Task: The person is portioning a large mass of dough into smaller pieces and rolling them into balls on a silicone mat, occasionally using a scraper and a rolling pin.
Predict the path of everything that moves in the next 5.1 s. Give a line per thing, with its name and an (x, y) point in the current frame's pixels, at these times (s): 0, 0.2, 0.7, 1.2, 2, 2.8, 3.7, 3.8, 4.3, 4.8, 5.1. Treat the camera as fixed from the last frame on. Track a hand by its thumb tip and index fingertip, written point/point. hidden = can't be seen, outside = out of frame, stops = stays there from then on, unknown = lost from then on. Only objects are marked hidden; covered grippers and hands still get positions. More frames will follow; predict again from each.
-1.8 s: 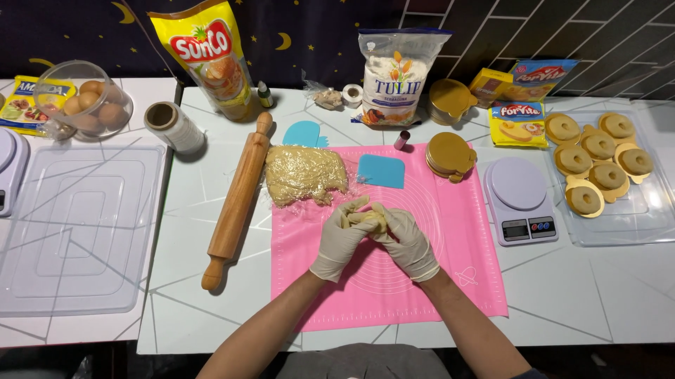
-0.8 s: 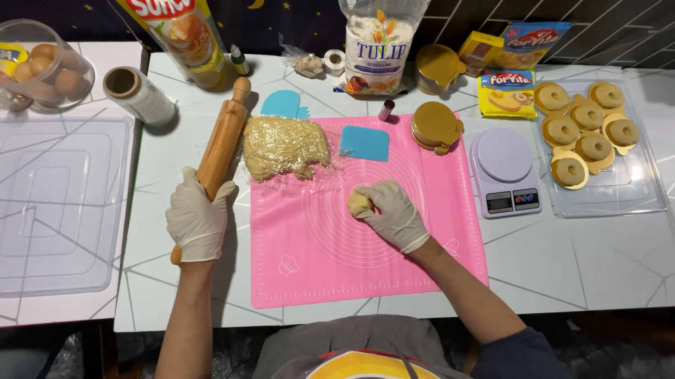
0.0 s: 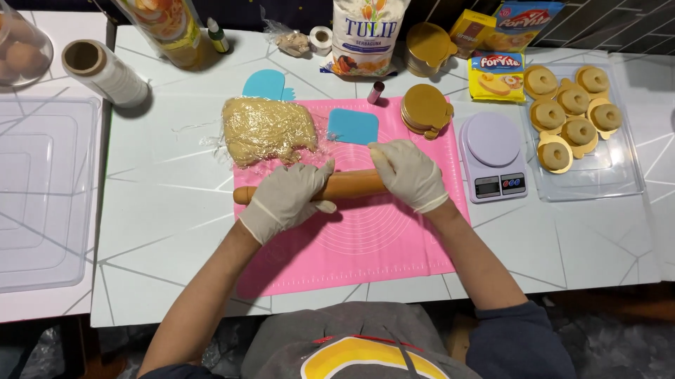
wooden rolling pin: (335, 186) (336, 181) (334, 190) (335, 198) (339, 185) (340, 203) (340, 215) (341, 198) (336, 159) (337, 165) (339, 184)
left hand: (334, 212)/(333, 162) (337, 193)/(331, 153) (331, 190)/(324, 161) (338, 205)/(326, 161) (340, 183)/(328, 139) (340, 217)/(329, 174) (312, 237)/(309, 185) (323, 215)/(311, 169) (322, 149)/(311, 106) (327, 163)/(316, 118) (330, 203)/(322, 158)
right hand: (377, 156)/(371, 150) (374, 153)/(377, 161) (370, 163)/(363, 149) (377, 188)/(374, 172) (380, 165)/(379, 146) (379, 205)/(383, 173) (379, 232)/(384, 198) (379, 210)/(384, 180) (373, 139)/(380, 136) (380, 145)/(376, 126) (381, 186)/(385, 162)

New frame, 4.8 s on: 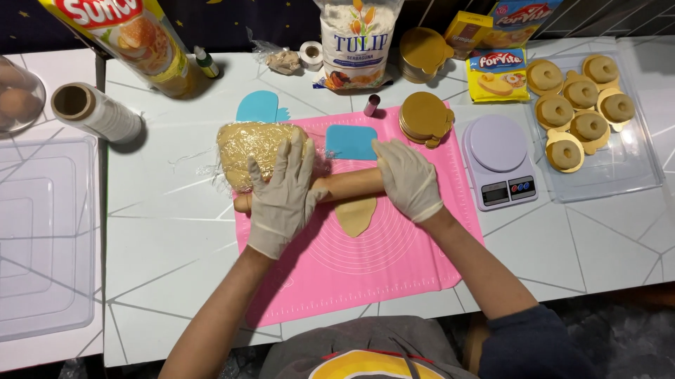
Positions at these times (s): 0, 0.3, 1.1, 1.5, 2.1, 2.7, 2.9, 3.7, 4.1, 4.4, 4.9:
wooden rolling pin: (336, 187) (339, 203) (337, 196) (328, 197) (338, 217) (346, 206) (348, 193) (345, 182) (349, 210) (352, 234) (353, 248)
left hand: (325, 186)/(311, 143) (331, 230)/(320, 184) (326, 207)/(319, 167) (335, 187)/(315, 147) (337, 235)/(317, 194) (325, 226)/(313, 186) (325, 181)/(306, 139) (324, 165)/(300, 121) (328, 225)/(309, 186) (343, 247)/(315, 222) (354, 256)/(332, 221)
right hand: (379, 164)/(374, 144) (383, 207)/(385, 182) (366, 197)/(377, 162) (388, 187)/(399, 145) (384, 212)/(390, 187) (382, 209)/(385, 182) (381, 166)/(379, 142) (376, 174)/(376, 148) (381, 212)/(385, 183) (395, 235)/(392, 224) (469, 204)/(453, 212)

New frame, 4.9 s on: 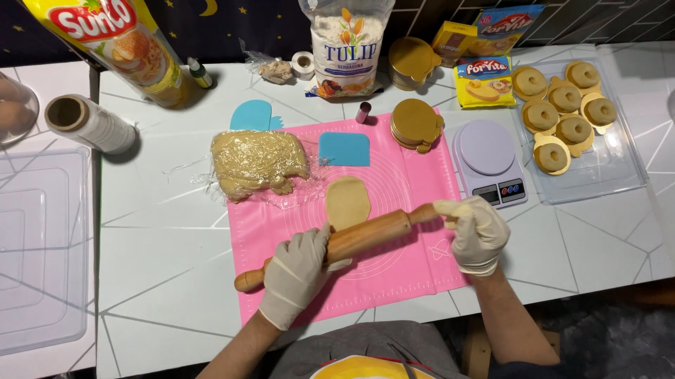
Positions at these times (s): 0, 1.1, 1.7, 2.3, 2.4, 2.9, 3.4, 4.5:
wooden rolling pin: (341, 245) (133, 223) stops
left hand: (348, 260)/(326, 225) (227, 175)/(210, 156) (227, 147)/(229, 146) (195, 142)/(214, 144) (194, 144)/(213, 148) (252, 155)/(222, 154) (253, 153)/(225, 148) (254, 148)/(228, 144)
right hand: (459, 205)/(443, 214) (336, 190)/(341, 171) (383, 150)/(378, 141) (436, 112)/(431, 109) (437, 110)/(431, 101) (434, 109)/(432, 104) (437, 105)/(431, 95) (435, 108)/(434, 110)

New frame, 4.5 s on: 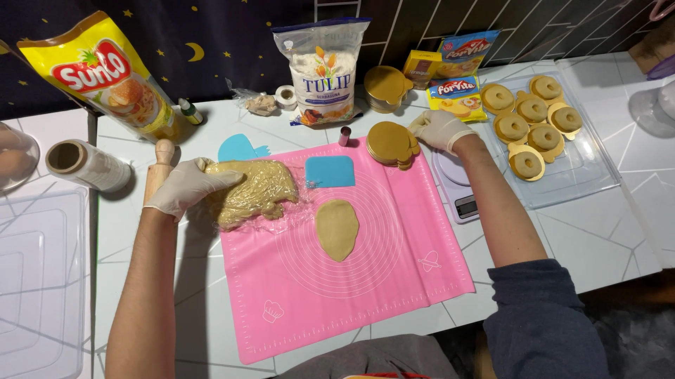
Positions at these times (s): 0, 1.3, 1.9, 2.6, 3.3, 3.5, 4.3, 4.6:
pink silicone mat: (340, 243) (335, 231) (333, 225) (331, 223) (332, 225) stops
large plastic-wrapped dough mass: (253, 192) (248, 180) (249, 173) stops
left hand: (244, 177)/(220, 175) (233, 162)/(216, 157) (228, 160)/(213, 160) (228, 151)/(206, 159) (238, 260)/(219, 296) (243, 273)/(228, 304) (254, 302)/(246, 333) (250, 318)/(248, 329)
right hand: (412, 128)/(412, 130) (419, 119)/(417, 124) (396, 125)/(399, 123) (309, 313)/(311, 287) (440, 248)/(467, 248) (445, 249)/(461, 278) (451, 246)/(477, 274) (451, 246)/(477, 275)

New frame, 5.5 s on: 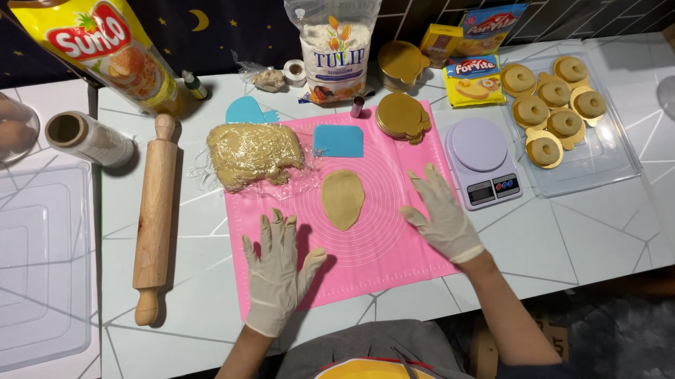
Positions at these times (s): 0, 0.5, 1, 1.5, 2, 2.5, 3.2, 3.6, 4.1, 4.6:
small piece of dough: (343, 199) (343, 199) (334, 203) (331, 211) (349, 180) (377, 144) (353, 150) (352, 155) (322, 139) (351, 134)
left hand: (327, 256)/(290, 218) (295, 237)/(266, 216) (210, 174)/(274, 132) (322, 194)/(324, 176) (339, 172)/(339, 176) (339, 147)/(346, 147) (334, 159)/(322, 123) (348, 173)/(346, 165) (319, 146)/(326, 124) (342, 155)/(339, 136)
right hand: (402, 210)/(410, 170) (390, 187)/(402, 162) (335, 184)/(340, 172) (330, 204)/(327, 197) (343, 156)/(347, 150) (387, 148)/(380, 128) (355, 150)/(356, 135) (357, 121)/(356, 116) (354, 123)/(348, 105) (359, 127)/(361, 111)

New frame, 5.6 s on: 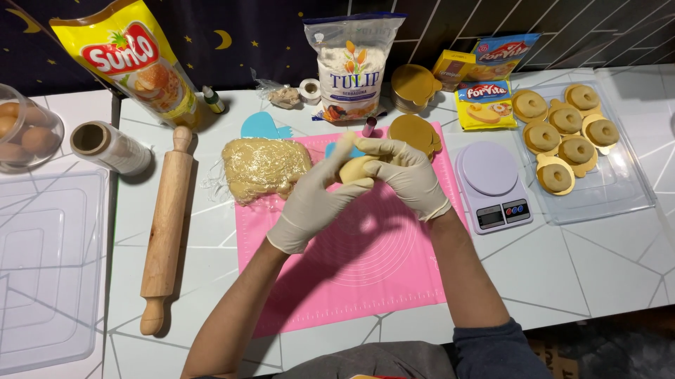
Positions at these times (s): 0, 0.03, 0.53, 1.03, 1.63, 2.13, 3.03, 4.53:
small piece of dough: (359, 169) (359, 171) (354, 169) (367, 166) (355, 187) (354, 180) (358, 191) hidden
left hand: (365, 181)/(345, 141) (373, 189)/(360, 151) (356, 182)/(344, 157) (356, 178)/(356, 174) (384, 208)/(380, 174) (351, 187)/(344, 157) (387, 192)/(361, 151) (323, 163)/(325, 134)
right hand: (364, 163)/(365, 142) (366, 164)/(366, 144) (361, 158)/(350, 153) (350, 174)/(357, 158) (347, 191)/(346, 212) (334, 201)/(339, 172) (359, 162)/(349, 152) (318, 242)/(320, 248)

